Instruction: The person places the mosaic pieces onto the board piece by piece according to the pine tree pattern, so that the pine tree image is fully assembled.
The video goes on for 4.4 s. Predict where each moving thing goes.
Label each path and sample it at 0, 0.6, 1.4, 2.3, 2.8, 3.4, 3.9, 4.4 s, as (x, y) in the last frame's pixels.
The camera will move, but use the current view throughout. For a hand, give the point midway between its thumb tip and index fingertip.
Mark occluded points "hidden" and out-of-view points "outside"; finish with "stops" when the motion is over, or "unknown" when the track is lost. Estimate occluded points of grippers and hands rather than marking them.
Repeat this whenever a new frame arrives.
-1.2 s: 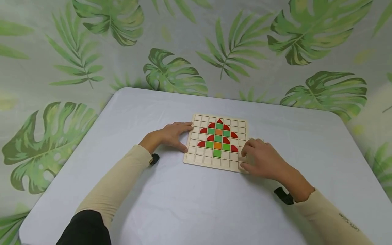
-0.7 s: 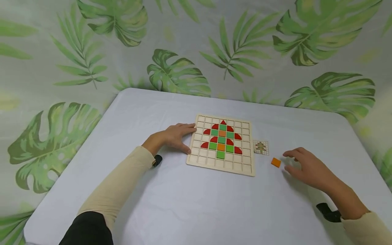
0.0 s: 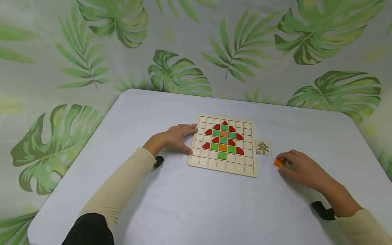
orange square mosaic tile: (278, 163) (277, 163) (273, 157) (228, 158) (222, 162) stops
right hand: (279, 165) (278, 164) (274, 158) (230, 159) (223, 162) stops

